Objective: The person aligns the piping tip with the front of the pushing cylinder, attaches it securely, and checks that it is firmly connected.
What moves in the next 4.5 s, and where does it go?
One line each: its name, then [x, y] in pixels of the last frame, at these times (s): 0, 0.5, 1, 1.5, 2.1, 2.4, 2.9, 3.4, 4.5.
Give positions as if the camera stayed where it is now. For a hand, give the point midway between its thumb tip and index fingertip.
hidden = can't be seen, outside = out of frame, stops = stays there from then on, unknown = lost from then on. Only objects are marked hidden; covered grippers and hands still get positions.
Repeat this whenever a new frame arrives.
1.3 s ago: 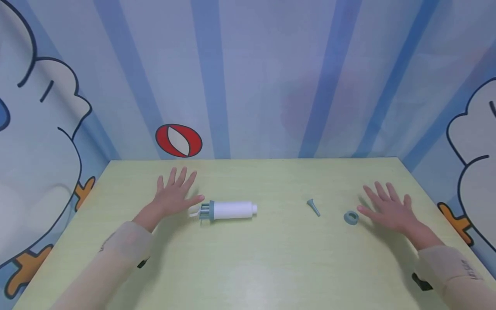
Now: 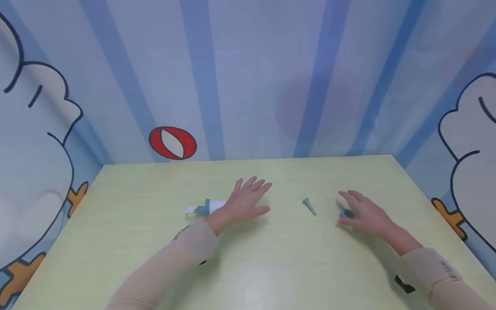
narrow blue piping tip: [309, 206] [309, 206] [309, 206] [309, 206] [309, 206] [310, 206] [309, 205] [308, 203] [299, 204]
blue coupler ring: [347, 215] [347, 215] [347, 215] [346, 215] [347, 215] [347, 215] [346, 214] [347, 214] [330, 203]
left hand: [268, 192] [284, 195] [294, 196] [297, 195] [300, 195] [301, 197] [299, 199] [298, 198] [291, 199]
right hand: [332, 202] [336, 204] [337, 207] [336, 208] [336, 210] [337, 210] [336, 210] [336, 210] [322, 199]

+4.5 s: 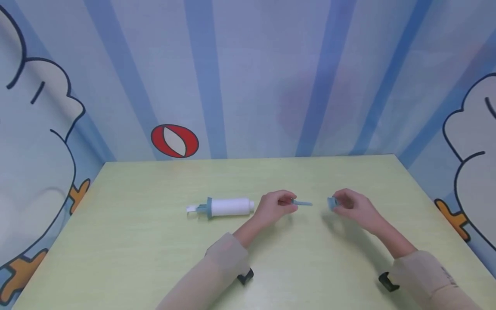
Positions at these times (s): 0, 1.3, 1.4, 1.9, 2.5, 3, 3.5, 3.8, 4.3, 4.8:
narrow blue piping tip: [301, 203] [305, 211] stops
blue coupler ring: [332, 203] [300, 211] [299, 211] [300, 210] [298, 213] stops
left hand: [293, 199] [293, 207] [293, 207] [294, 210] [294, 217] [292, 218] [279, 209] [263, 205] [245, 200] [240, 205]
right hand: [325, 198] [295, 207] [295, 208] [295, 207] [292, 210] stops

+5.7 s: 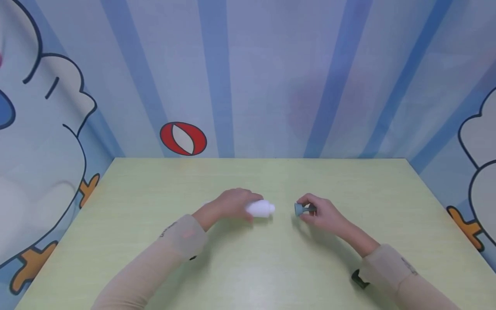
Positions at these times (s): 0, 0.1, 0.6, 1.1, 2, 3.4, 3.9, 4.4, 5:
white piping cylinder with plunger: [250, 208] [253, 208] [260, 210] stops
blue coupler ring: [298, 208] [297, 208] [292, 210] stops
left hand: [257, 207] [259, 208] [268, 209] stops
right hand: [294, 207] [292, 206] [287, 207] [284, 208] [284, 209] [283, 206] stops

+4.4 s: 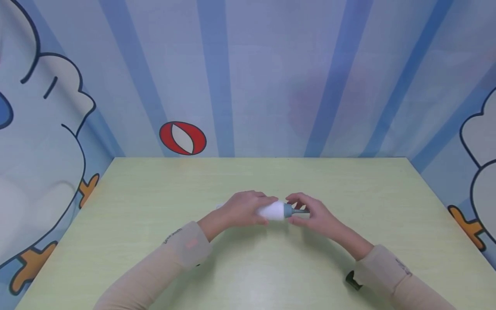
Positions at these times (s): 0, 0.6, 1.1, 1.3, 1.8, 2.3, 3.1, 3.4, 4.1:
white piping cylinder with plunger: [262, 210] [262, 211] [262, 212] [263, 213] [264, 211] [267, 195] [268, 191] stops
narrow blue piping tip: [301, 212] [301, 213] [301, 213] [301, 215] [301, 213] [300, 196] [299, 192] [298, 193] [302, 192]
blue coupler ring: [288, 210] [289, 212] [290, 212] [290, 214] [290, 212] [291, 195] [291, 192] stops
left hand: [270, 208] [271, 209] [271, 210] [272, 211] [272, 209] [275, 194] [275, 191] [274, 188] [264, 187]
right hand: [284, 205] [284, 205] [284, 210] [284, 210] [284, 209] [286, 194] [285, 190] [284, 190] [301, 188]

